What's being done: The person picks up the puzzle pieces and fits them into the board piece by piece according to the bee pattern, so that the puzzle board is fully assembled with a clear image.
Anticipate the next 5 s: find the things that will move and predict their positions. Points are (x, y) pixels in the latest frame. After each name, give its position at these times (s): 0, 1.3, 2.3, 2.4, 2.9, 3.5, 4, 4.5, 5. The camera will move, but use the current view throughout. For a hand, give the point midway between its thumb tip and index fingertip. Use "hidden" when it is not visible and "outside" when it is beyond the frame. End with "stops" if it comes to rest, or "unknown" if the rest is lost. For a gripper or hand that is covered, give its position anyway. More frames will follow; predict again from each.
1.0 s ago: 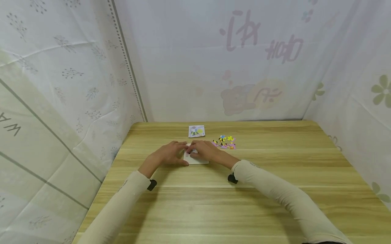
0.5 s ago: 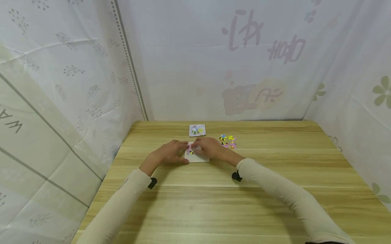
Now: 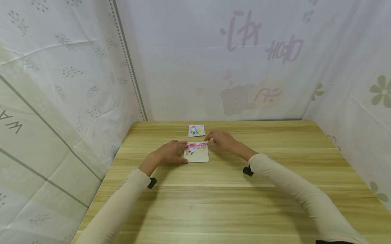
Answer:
puzzle piece with blue wing and stripes: hidden (221, 137) (215, 140) (213, 141) (207, 145) (198, 150) stops
right hand: (202, 144) (218, 139) (212, 142) (210, 143) (204, 146) (195, 151) (192, 153) (192, 153) (197, 148)

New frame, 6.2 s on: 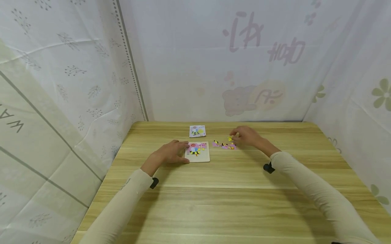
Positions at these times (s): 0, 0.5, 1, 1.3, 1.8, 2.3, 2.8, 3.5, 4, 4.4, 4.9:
yellow bee head puzzle piece: (231, 139) (230, 139) (230, 139) (229, 139) (223, 141) (216, 144) (211, 146) (205, 149) (202, 150) stops
right hand: (228, 138) (228, 140) (227, 140) (226, 140) (221, 142) (215, 145) (209, 148) (202, 150) (200, 152) stops

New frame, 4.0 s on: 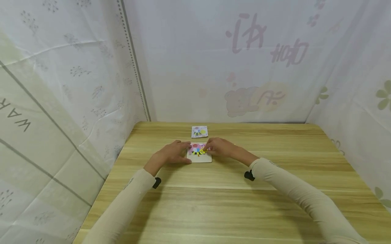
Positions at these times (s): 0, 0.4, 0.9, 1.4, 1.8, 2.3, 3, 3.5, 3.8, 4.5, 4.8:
pink corner puzzle piece with bee tail: (218, 145) (218, 145) (218, 145) (218, 145) (218, 145) (217, 144) (215, 145) (209, 147) (205, 149) (197, 153) (195, 154)
right hand: (202, 153) (201, 154) (201, 154) (206, 147) (213, 145) (214, 146) (211, 146) (206, 149) (202, 151) (194, 155) (192, 156)

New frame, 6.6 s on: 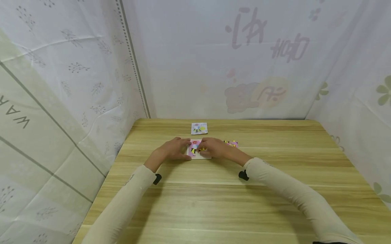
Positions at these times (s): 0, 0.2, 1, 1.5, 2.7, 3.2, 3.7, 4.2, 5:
pink puzzle piece with striped belly: (227, 142) (227, 142) (226, 143) (226, 143) (215, 146) (209, 147) (204, 150) (200, 152) (199, 153)
right hand: (195, 153) (200, 150) (214, 145) (220, 145) (211, 147) (205, 149) (200, 152) (196, 154) (193, 156)

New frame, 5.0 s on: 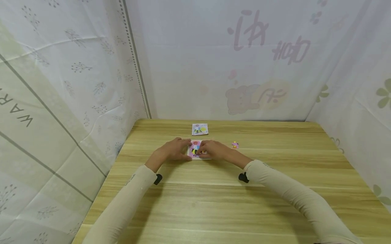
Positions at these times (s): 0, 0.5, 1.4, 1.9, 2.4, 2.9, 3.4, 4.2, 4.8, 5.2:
pink corner puzzle piece with orange spot: (235, 145) (235, 145) (235, 145) (235, 145) (236, 145) (236, 145) (234, 145) (224, 147) (217, 148) (213, 149)
right hand: (194, 157) (194, 157) (204, 153) (217, 148) (225, 146) (231, 147) (229, 147) (219, 148) (212, 149) (208, 151)

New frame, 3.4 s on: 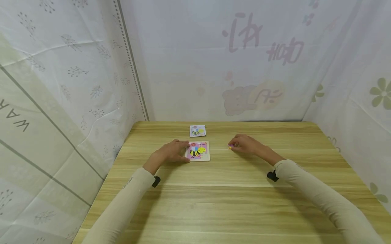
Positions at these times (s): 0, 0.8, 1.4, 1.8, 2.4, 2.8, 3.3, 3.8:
pink corner puzzle piece with orange spot: (232, 146) (222, 148) (214, 149) (210, 150) (205, 154) stops
right hand: (227, 148) (217, 149) (210, 150) (206, 152) (201, 156) stops

